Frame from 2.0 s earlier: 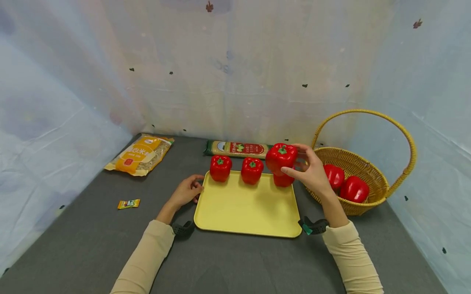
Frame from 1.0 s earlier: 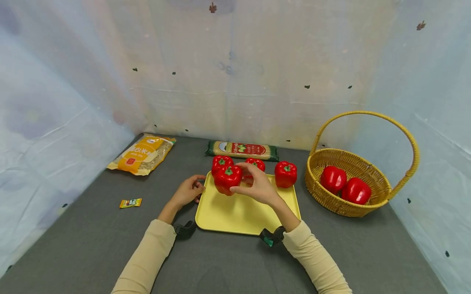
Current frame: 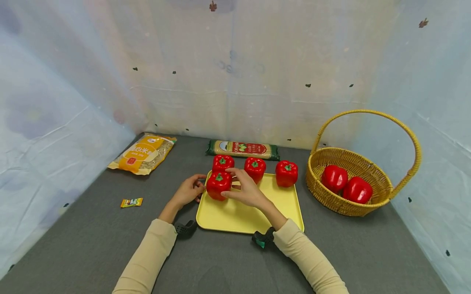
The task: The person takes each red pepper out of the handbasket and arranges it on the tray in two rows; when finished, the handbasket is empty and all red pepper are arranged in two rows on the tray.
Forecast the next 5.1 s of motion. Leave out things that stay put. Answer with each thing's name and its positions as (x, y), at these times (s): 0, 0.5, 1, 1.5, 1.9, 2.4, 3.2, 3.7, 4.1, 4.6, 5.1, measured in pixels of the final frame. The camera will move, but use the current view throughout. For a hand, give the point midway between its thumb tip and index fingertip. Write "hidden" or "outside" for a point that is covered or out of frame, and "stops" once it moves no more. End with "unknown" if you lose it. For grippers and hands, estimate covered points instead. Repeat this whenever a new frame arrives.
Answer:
right hand: (221, 182) (219, 183) (221, 182) (234, 176) (265, 163) (304, 155) (325, 156) (328, 161) (332, 163) (335, 168) (336, 170)

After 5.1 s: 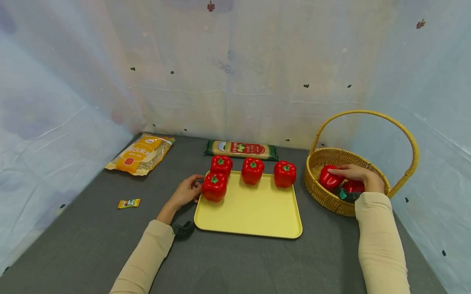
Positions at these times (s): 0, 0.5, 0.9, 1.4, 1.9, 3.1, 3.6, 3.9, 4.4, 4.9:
red bell pepper: (331, 178) (331, 178) (333, 166) (325, 158) (303, 162) (256, 184) (251, 189) stops
right hand: (334, 170) (333, 176) (333, 162) (324, 153) (300, 158) (251, 183) (246, 188) stops

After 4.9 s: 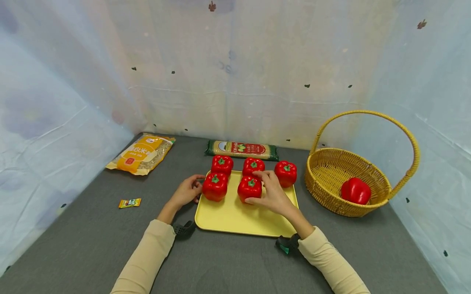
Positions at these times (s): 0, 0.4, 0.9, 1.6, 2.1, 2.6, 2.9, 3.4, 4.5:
red bell pepper: (355, 191) (355, 191) (355, 191) (355, 191) (355, 191) (355, 191) (355, 191) (356, 190) (330, 155)
right hand: (246, 187) (254, 183) (283, 173) (327, 165) (343, 162) (348, 170) (351, 177) (350, 180) (329, 151)

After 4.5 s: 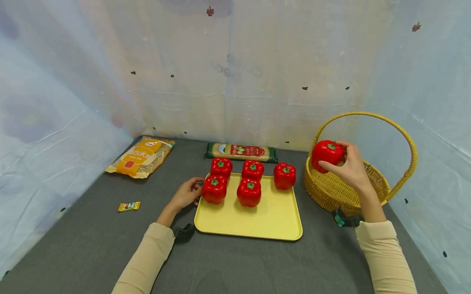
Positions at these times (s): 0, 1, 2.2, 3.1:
red bell pepper: (327, 156) (294, 187) (286, 195) (286, 195)
right hand: (327, 152) (292, 187) (284, 195) (286, 195)

